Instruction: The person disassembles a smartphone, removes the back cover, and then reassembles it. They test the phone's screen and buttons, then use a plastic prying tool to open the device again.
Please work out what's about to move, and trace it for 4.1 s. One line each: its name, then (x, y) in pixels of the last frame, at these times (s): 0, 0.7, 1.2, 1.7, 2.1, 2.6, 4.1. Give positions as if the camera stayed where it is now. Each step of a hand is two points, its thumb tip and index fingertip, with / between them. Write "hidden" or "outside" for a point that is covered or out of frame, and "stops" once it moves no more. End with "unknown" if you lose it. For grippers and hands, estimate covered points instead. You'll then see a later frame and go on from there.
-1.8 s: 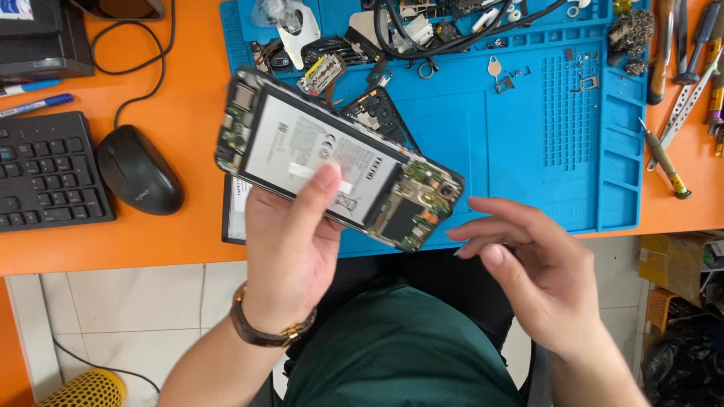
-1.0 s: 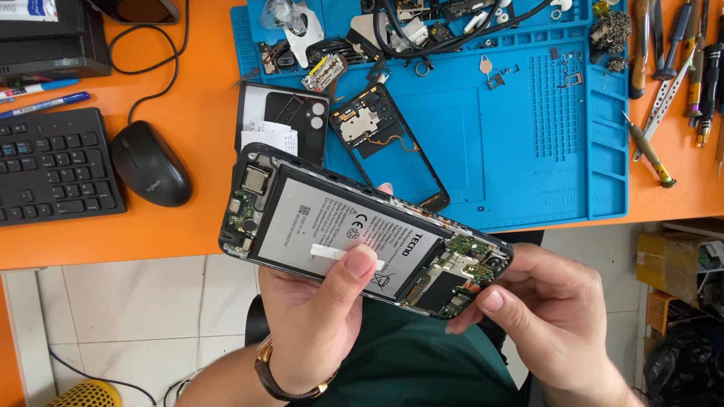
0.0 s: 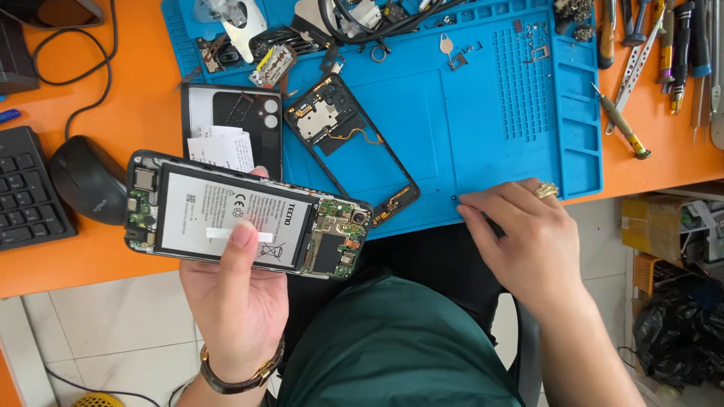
opened smartphone with exposed battery: (247, 217) (288, 217) (234, 207) (60, 216) (81, 199) (88, 192) (99, 187)
left hand: (248, 236)/(205, 172) (292, 237)/(257, 175) (227, 224)/(197, 164) (37, 228)/(18, 186) (52, 205)/(38, 173) (54, 198)/(44, 169) (67, 192)/(55, 162)
right hand: (463, 210)/(462, 207) (460, 200)/(467, 206) (478, 193)/(474, 196) (453, 172)/(453, 169) (415, 146)/(418, 152) (366, 102)/(376, 103) (367, 117)/(357, 101)

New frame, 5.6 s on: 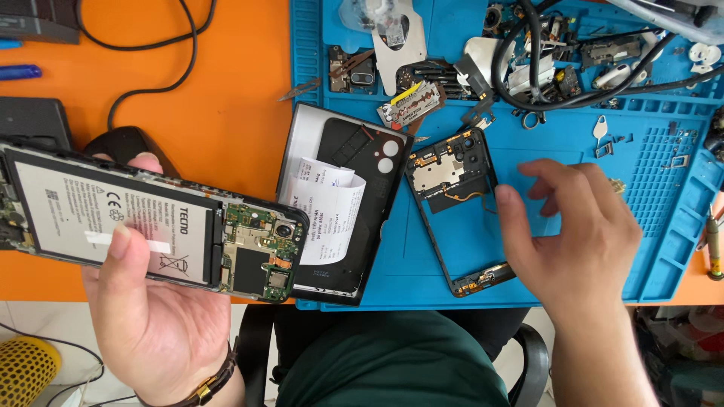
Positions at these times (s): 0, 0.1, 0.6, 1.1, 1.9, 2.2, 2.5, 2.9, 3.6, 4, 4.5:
opened smartphone with exposed battery: (147, 223) (127, 220) (72, 253) (94, 252) (103, 265) (99, 264) (101, 268) (126, 285) outside outside (296, 344)
black phone inner frame: (462, 211) (460, 211) (416, 237) (330, 205) (327, 212) (343, 219) (334, 227) stops
black tray with back cover and receipt: (342, 206) (342, 206) (342, 206) (342, 206) (328, 212) (335, 219) (328, 228) stops
left hand: (127, 244)/(92, 172) (100, 245)/(74, 170) (22, 296)/(3, 202) (50, 294)/(34, 209) (76, 308)/(34, 219) (76, 314)/(31, 213) (72, 312)/(70, 218) (81, 338)/(53, 221) outside/(113, 348) (323, 400)/outside (307, 403)/(284, 328)
right hand: (508, 189)/(525, 177) (497, 197)/(517, 209) (468, 232)/(467, 242) (379, 207)/(389, 245) (298, 308)/(277, 217) (306, 304)/(288, 234) (408, 300)/(385, 272) outside (525, 334)/(517, 311) (493, 315)/(490, 307) (529, 357)/(524, 358)

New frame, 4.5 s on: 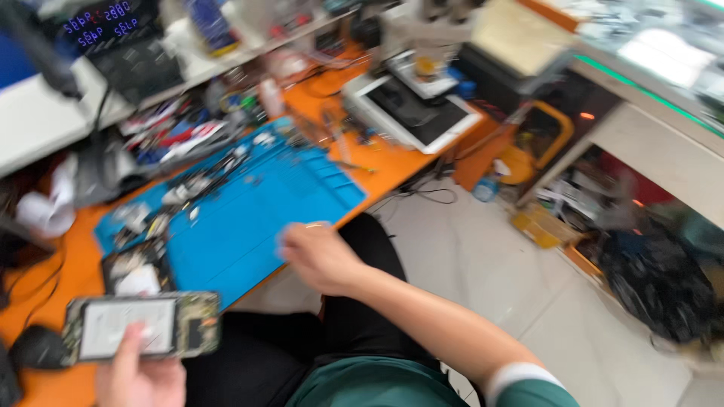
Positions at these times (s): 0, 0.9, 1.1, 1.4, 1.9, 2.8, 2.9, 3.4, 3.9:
opened smartphone with exposed battery: (141, 327) (258, 268) (262, 286) (252, 242) (255, 238) (267, 235) stops
black phone inner frame: (140, 269) (140, 269) (140, 269) (140, 269) (140, 269) (237, 222) (284, 196) (350, 86) (336, 74)
black tray with back cover and receipt: (138, 271) (138, 271) (138, 271) (138, 271) (159, 265) (231, 221) (283, 198) (350, 87) (337, 74)
left hand: (137, 333)/(119, 308) (243, 263)/(256, 252) (241, 270)/(233, 251) (176, 277)/(170, 272) (193, 270)/(108, 251) (258, 254)/(185, 186) (277, 244)/(192, 175) (220, 287)/(189, 256) (211, 302)/(188, 279)
right hand: (286, 254)/(291, 259) (357, 277)/(350, 293) (287, 270)/(280, 251) (256, 222)/(245, 220) (258, 219)/(256, 213) (269, 243)/(268, 247) (312, 204)/(311, 212) (372, 92)/(364, 99) (347, 76)/(348, 83)

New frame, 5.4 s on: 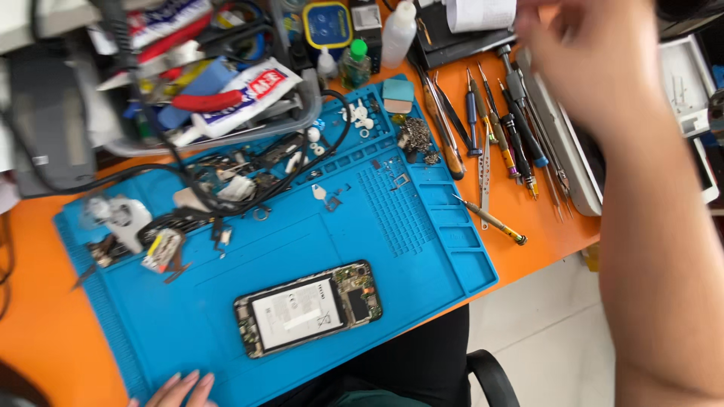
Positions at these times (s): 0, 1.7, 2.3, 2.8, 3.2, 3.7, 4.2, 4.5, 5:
white tape strip: (303, 319) (303, 319) (289, 317) (293, 315) (289, 316) (294, 323) (458, 399) outside hidden

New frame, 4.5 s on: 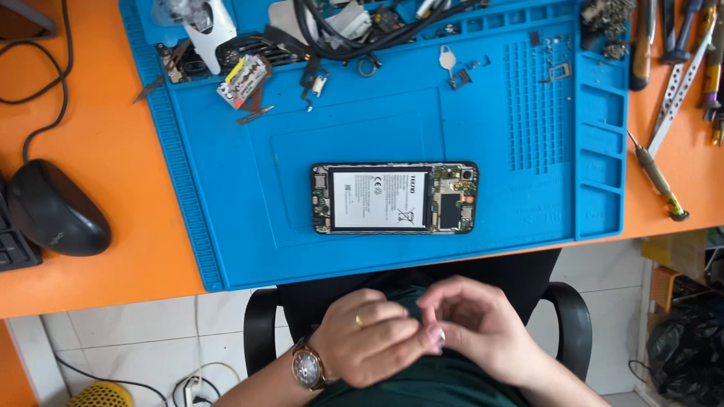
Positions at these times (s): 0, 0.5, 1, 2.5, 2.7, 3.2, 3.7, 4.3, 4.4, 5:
clear plastic prying sheet with striped edge: hidden hidden hidden hidden hidden hidden hidden (353, 261) (353, 261) (408, 328)
blue silicone repair mat: (385, 124) (385, 124) (385, 124) (385, 124) (385, 124) (385, 124) (385, 124) (389, 140) (387, 144) (368, 158)
left hand: (432, 348)/(435, 338) (411, 296)/(405, 284) (389, 256)/(373, 214) (303, 220)/(282, 185) (345, 272)/(327, 240) (332, 302)/(330, 278) (324, 281)/(323, 216) (310, 241)/(318, 242) (304, 237)/(321, 239) (293, 270)/(309, 270)
right hand: (435, 329)/(424, 310) (432, 287)/(426, 276) (546, 204)/(532, 194) (509, 183)/(504, 157) (480, 225)/(488, 197) (494, 367)/(463, 341) outside (370, 340)/(354, 313) (372, 323)/(362, 291) (427, 322)/(419, 306)

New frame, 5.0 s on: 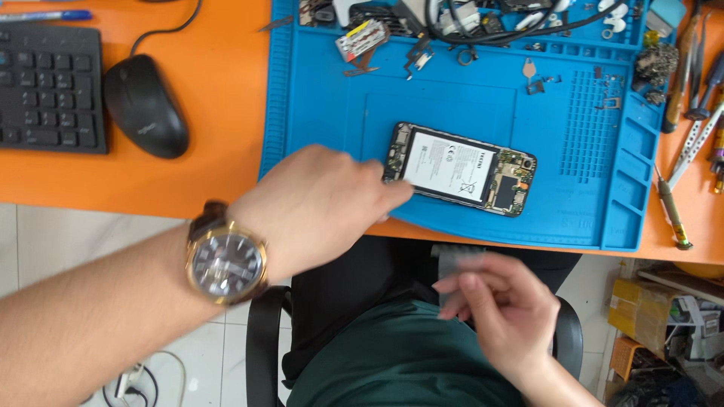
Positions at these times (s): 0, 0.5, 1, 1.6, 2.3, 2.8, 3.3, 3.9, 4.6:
opened smartphone with exposed battery: (459, 170) (471, 170) (488, 157) (483, 178) (456, 182) (454, 191) (452, 192) (452, 197) (455, 198)
clear plastic prying sheet with striped edge: (457, 277) (505, 256) (532, 279) (591, 275) (593, 231) (595, 238) hidden hidden (662, 247)
blue silicone repair mat: (458, 119) (481, 108) stops
left hand: (360, 207)/(373, 211) (437, 215)/(482, 132) (462, 179)/(484, 157) (469, 177)/(469, 163) (455, 202)/(469, 194) (457, 209)/(472, 204) (461, 209)/(483, 205) (464, 214)/(491, 209) (479, 235)/(481, 220)
right hand: (468, 280)/(460, 269) (515, 255)/(502, 234) (533, 282)/(519, 284) (603, 238)/(581, 230) (539, 213)/(523, 211) (544, 215)/(523, 219) (541, 217)/(523, 222) (542, 218)/(526, 224) (698, 264)/(608, 218)

